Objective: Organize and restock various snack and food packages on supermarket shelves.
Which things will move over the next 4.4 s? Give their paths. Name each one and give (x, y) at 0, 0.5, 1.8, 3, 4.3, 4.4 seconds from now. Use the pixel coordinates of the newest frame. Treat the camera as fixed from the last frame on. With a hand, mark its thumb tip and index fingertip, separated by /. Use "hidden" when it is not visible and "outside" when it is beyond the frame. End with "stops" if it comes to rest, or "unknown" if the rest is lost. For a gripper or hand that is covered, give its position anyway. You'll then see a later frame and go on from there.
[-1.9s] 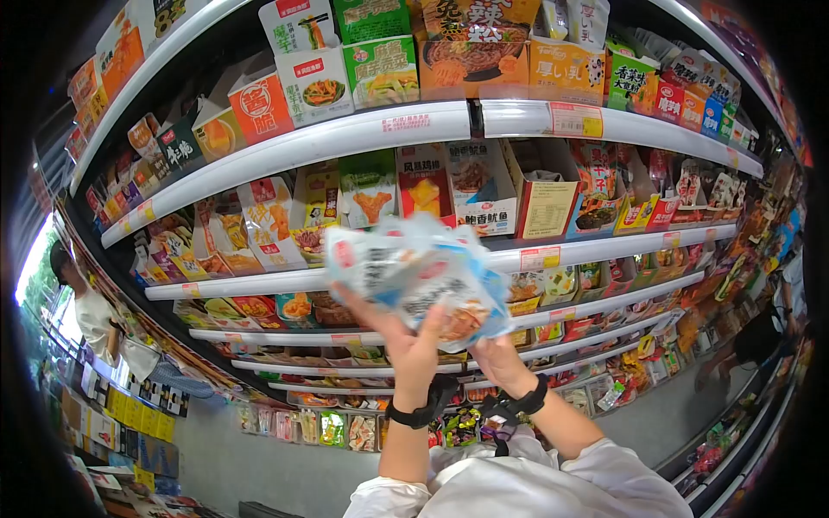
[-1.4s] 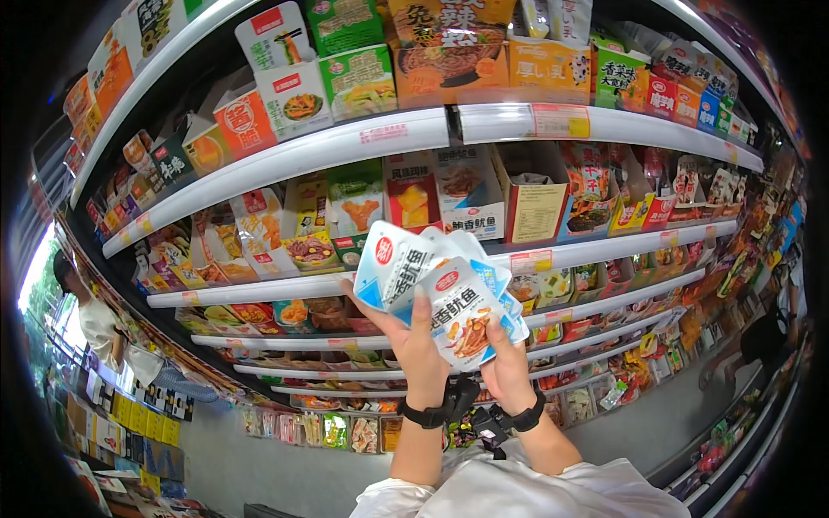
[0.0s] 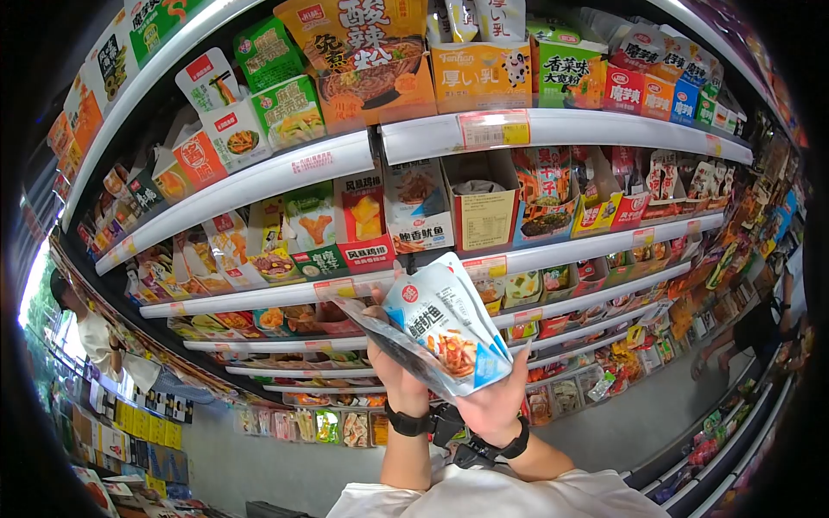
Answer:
bunch of white and blue squid snack packets: (434, 326) (425, 328) (432, 346) (400, 336) (449, 305) (456, 304)
left hand: (376, 332)/(376, 300) (356, 334)/(359, 306) (393, 355)/(410, 328) (352, 325)/(368, 306) (373, 290)/(386, 260) (383, 289)/(398, 267)
right hand: (525, 342)/(461, 322) (473, 338)/(474, 317) (464, 388)/(450, 358) (475, 372)/(446, 330) (499, 310)/(480, 295) (503, 308)/(483, 293)

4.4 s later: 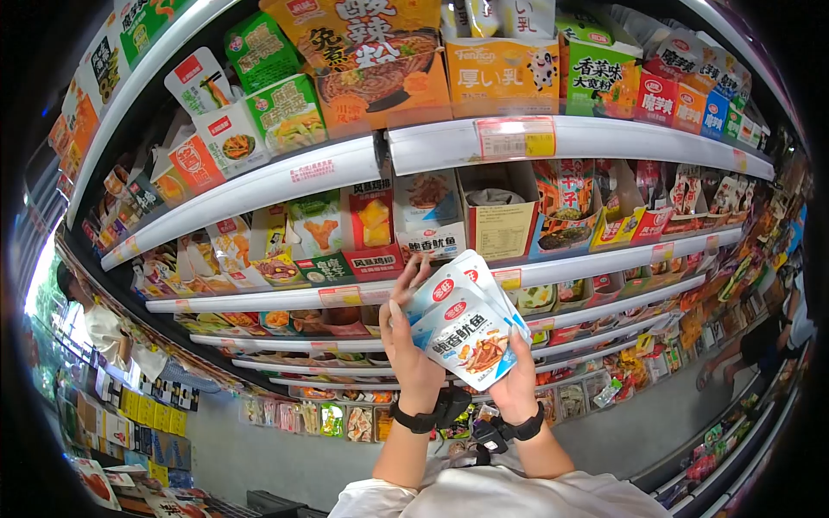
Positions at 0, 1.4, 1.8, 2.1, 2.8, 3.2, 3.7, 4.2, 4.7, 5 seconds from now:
bunch of white and blue squid snack packets: (465, 324) (407, 195) (421, 189) (421, 209) (422, 201) (419, 209) (424, 204) stops
left hand: (388, 309)/(406, 285) (376, 158)/(385, 158) (405, 152)/(398, 144) (431, 172)/(401, 153) (425, 187)/(432, 177) (421, 188)/(415, 167) (429, 186)/(411, 159) (439, 192)/(421, 145) (438, 180)/(419, 169) (435, 215)/(406, 188)
right hand: (515, 327)/(495, 309) (444, 273)/(445, 236) (437, 263)/(438, 251) (434, 262)/(436, 253) (427, 257)/(422, 227) (426, 261)/(423, 236) stops

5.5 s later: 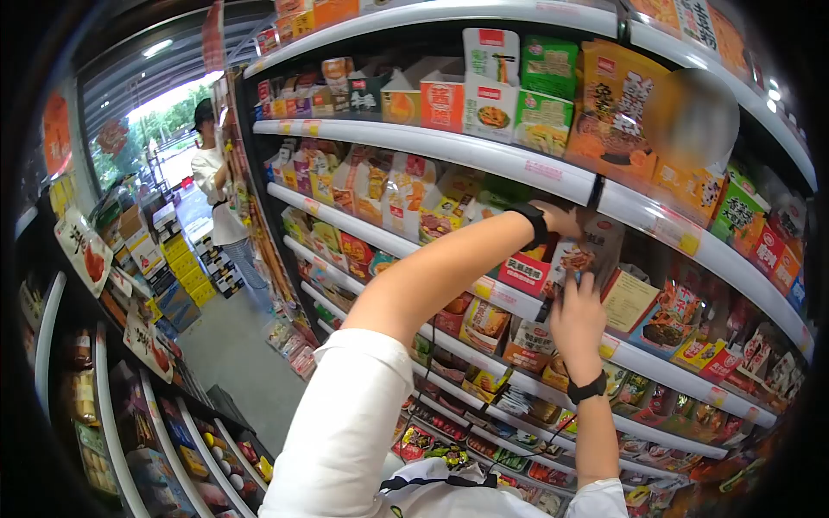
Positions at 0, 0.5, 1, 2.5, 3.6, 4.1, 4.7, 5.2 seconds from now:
left hand: (587, 247)/(582, 214) (596, 238)/(610, 212) (588, 240)/(601, 213) (584, 248)/(580, 222) (565, 239)/(565, 212) (573, 249)/(565, 244) (593, 241)/(594, 218) (599, 250)/(604, 222)

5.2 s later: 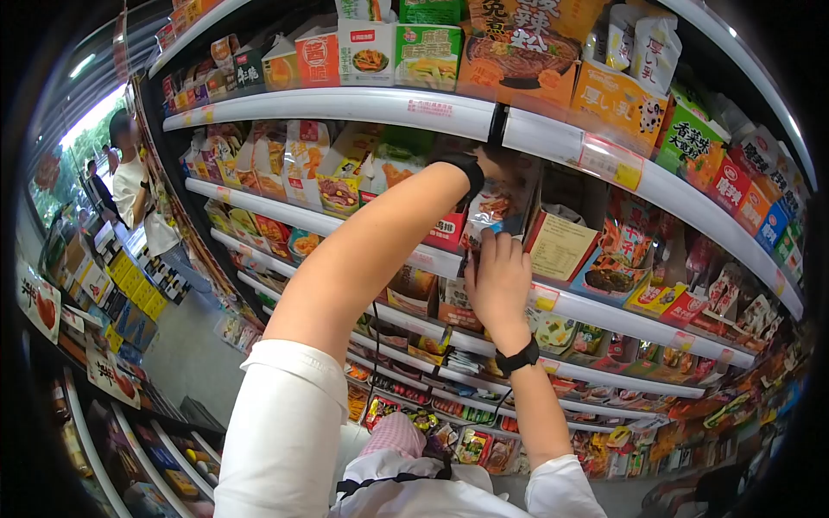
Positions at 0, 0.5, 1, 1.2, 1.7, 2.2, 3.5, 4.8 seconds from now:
left hand: (523, 193)/(528, 162) (518, 202)/(522, 169) (503, 206)/(492, 174) (503, 210)/(488, 164) (510, 210)/(492, 174) (504, 192)/(504, 157) (486, 225)/(485, 218) (456, 165)/(423, 171)

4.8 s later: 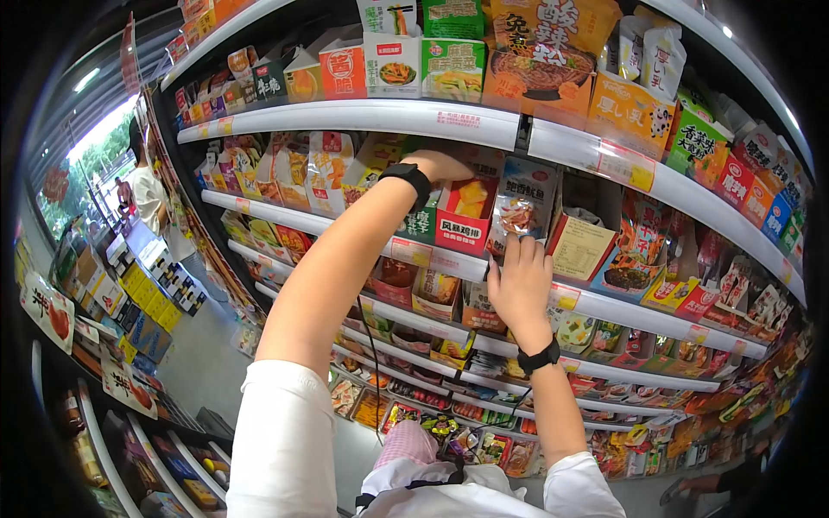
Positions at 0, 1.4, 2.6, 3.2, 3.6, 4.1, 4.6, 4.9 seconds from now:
red and white chicken cutlet packet: (471, 192) (473, 186) (318, 219) (323, 244) (310, 238) (291, 239) (312, 227) (336, 242)
red and white chicken cutlet packet: hidden hidden (337, 240) (287, 253) (271, 252) (276, 262) (286, 259) (287, 264)
left hand: (481, 173)/(449, 179) (477, 152)/(460, 156) (347, 203)/(366, 204) (282, 263)/(302, 262) (271, 260)/(290, 259) (278, 266)/(296, 263) (293, 271)/(303, 260) (288, 268)/(300, 262)
right hand: (497, 262)/(510, 236) (497, 260)/(513, 232) (373, 259)/(399, 248) (358, 271)/(371, 255) (345, 267)/(362, 245) (334, 257)/(342, 244) (354, 247)/(361, 233) (367, 266)/(379, 249)

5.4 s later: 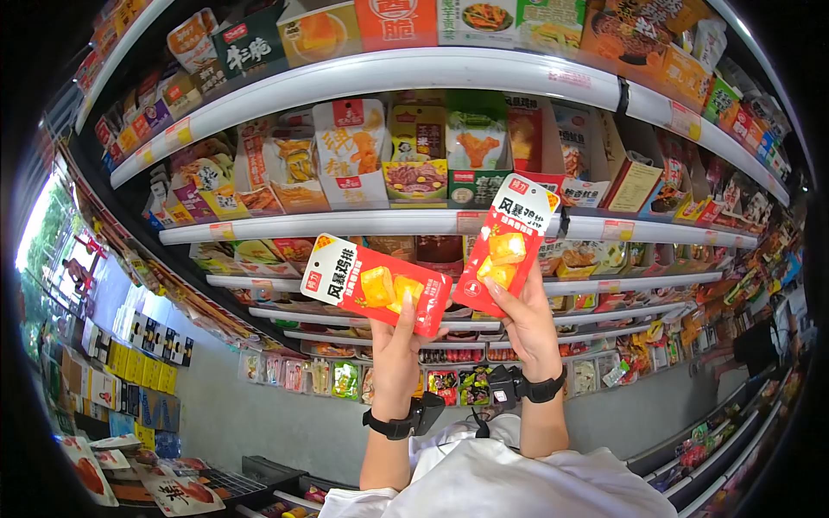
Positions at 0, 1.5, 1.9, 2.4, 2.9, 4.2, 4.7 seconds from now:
red and white chicken cutlet packet: (508, 245) (546, 270) (548, 268) (547, 259) hidden (662, 219) (639, 207)
red and white chicken cutlet packet: (377, 285) (438, 288) (428, 291) (425, 282) (522, 278) (663, 260) (645, 257)
left hand: (408, 301)/(394, 280) (445, 311)/(453, 301) (435, 310)/(445, 311) (430, 302)/(439, 295) (514, 303)/(510, 303) (661, 275)/(656, 268) (644, 271)/(638, 266)
right hand: (492, 283)/(511, 240) (552, 280)/(542, 266) (561, 278)/(553, 261) (557, 270)/(548, 253) (534, 286)/(530, 261) (671, 279)/(677, 253) (653, 290)/(657, 265)

